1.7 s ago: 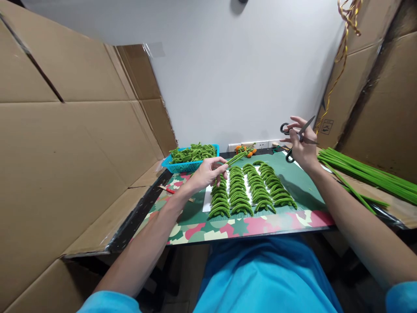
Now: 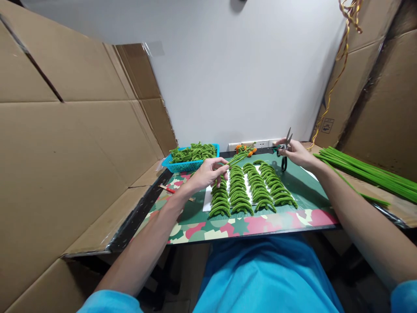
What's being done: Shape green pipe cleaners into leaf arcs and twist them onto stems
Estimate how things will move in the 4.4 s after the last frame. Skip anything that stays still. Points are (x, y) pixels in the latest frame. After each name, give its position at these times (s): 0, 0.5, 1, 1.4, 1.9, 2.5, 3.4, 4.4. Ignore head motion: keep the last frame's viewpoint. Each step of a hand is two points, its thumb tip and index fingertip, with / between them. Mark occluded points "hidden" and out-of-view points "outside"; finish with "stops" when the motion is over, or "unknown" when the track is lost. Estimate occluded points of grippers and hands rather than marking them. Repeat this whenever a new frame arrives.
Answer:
black-handled scissors: (285, 149) (287, 147) (284, 147) (279, 145) (258, 151) (251, 152) (244, 154) (244, 156)
short green pipe cleaner: (233, 160) (233, 161) (233, 160) (233, 159) (222, 153) (221, 155) (214, 159) (209, 173)
left hand: (233, 166)/(229, 168) (234, 167)/(229, 169) (234, 166)/(229, 169) (232, 164)/(229, 167) (220, 158)/(220, 157) (219, 159)/(221, 156) (228, 158)/(222, 152) (224, 156)/(221, 157)
right hand: (275, 150)/(275, 145) (277, 148)/(277, 144) (276, 152)/(276, 152) (279, 152)/(275, 144) (267, 157)/(258, 145) (261, 162)/(252, 146) (255, 160)/(246, 148) (256, 162)/(246, 151)

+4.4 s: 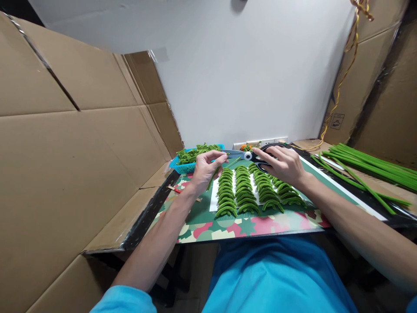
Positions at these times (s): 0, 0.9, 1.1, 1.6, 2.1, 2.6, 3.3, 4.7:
black-handled scissors: (250, 156) (249, 159) (248, 159) (248, 159) (249, 160) (250, 161) (258, 150) (287, 158)
short green pipe cleaner: (214, 173) (214, 177) (213, 178) (213, 179) (214, 179) (214, 179) (213, 176) (207, 190)
short green pipe cleaner: hidden hidden hidden hidden hidden hidden (212, 178) (204, 200)
left hand: (229, 156)/(226, 157) (233, 159)/(229, 160) (233, 159)/(230, 161) (233, 159)/(230, 162) (233, 160)/(232, 163) (234, 161)/(232, 162) (228, 153)/(228, 156) (210, 173)/(209, 176)
right hand: (261, 161)/(251, 150) (260, 162)/(252, 151) (259, 162)/(252, 151) (263, 161)/(251, 153) (267, 162)/(251, 154) (269, 160)/(252, 153) (269, 156)/(262, 147) (292, 164)/(291, 159)

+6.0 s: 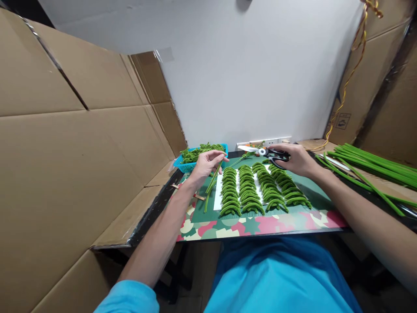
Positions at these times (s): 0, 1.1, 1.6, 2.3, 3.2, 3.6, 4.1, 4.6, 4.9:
black-handled scissors: (264, 153) (255, 160) (254, 162) (258, 164) (286, 160) (286, 161) (287, 161) (301, 162) (301, 162)
short green pipe cleaner: (214, 177) (215, 178) (213, 174) (212, 173) (208, 172) (208, 176) (208, 176) (219, 176) (241, 172)
left hand: (227, 156)/(227, 156) (231, 156)/(229, 157) (228, 153)/(226, 154) (226, 153)/(224, 154) (221, 146)/(220, 151) (225, 149)/(227, 153) (225, 149)/(224, 149) (237, 162)/(235, 163) (245, 172)/(245, 174)
right hand: (276, 159)/(267, 149) (266, 166)/(255, 155) (260, 173)/(252, 161) (262, 175)/(254, 166) (293, 163)/(290, 157) (293, 165)/(290, 159) (292, 164)/(292, 163) (263, 162)/(256, 154) (248, 175)/(243, 174)

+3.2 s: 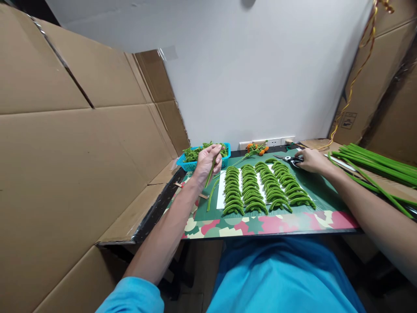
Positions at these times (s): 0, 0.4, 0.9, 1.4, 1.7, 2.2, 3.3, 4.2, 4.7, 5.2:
black-handled scissors: (290, 159) (290, 160) (291, 161) (310, 160) stops
short green pipe cleaner: (212, 170) (211, 174) (211, 174) (222, 174) (244, 170) (250, 164) (261, 154) (260, 160) (256, 160) (254, 153)
left hand: (224, 144)/(223, 149) (229, 148)/(230, 151) (229, 147)/(227, 147) (240, 160)/(239, 161) (249, 171)/(249, 172) (251, 170)/(251, 175) (248, 163)/(245, 170) (251, 166)/(245, 170) (249, 164)/(245, 169) (251, 167)/(246, 171)
right hand: (297, 163)/(294, 157) (297, 164)/(294, 158) (295, 164)/(295, 162) (266, 161)/(260, 153) (252, 174)/(246, 172) (259, 165)/(253, 169) (282, 145)/(279, 146) (273, 154)/(272, 155) (270, 160)/(267, 163) (261, 167)/(260, 168)

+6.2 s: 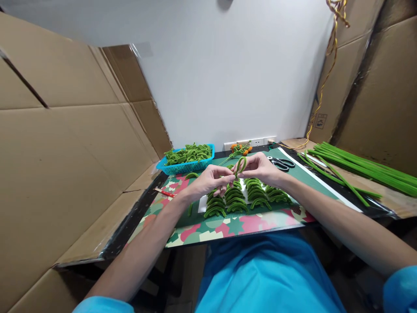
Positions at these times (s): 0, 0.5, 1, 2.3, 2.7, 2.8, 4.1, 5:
right hand: (239, 178)/(239, 175) (238, 179)/(239, 176) (239, 181)/(238, 178) (242, 167)/(235, 164) (242, 165)/(240, 166) (243, 163)/(241, 166) (240, 165)/(240, 161) (240, 166)/(238, 165)

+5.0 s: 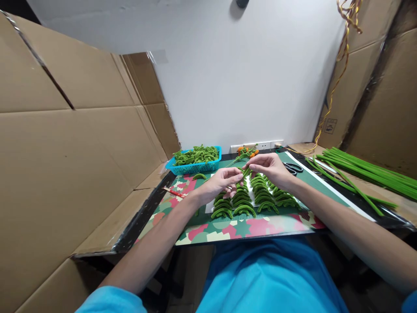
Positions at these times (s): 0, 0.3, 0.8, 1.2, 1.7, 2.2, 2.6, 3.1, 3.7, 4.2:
black-handled scissors: (292, 168) (292, 168) (292, 168) (292, 168) (292, 168) (292, 168) (292, 168) (280, 164) (282, 150) (257, 159)
short green pipe cleaner: (246, 172) (246, 173) (245, 175) (246, 176) (245, 176) (245, 178) (246, 175) (237, 162) (237, 166) (220, 160)
left hand: (245, 176)/(242, 180) (245, 175)/(242, 182) (247, 183)/(242, 184) (248, 186)/(241, 187) (247, 181)/(246, 184) (248, 186)/(245, 192) (246, 183)/(245, 180) (241, 169)/(237, 172) (238, 166)/(236, 170) (225, 157)/(224, 161)
right hand: (249, 167)/(246, 166) (249, 167)/(245, 166) (248, 171)/(246, 168) (247, 173)/(246, 169) (247, 175)/(245, 171) (247, 178)/(246, 175) (248, 166)/(246, 167) (281, 165)/(283, 158) (286, 157)/(290, 140) (260, 173)/(257, 159)

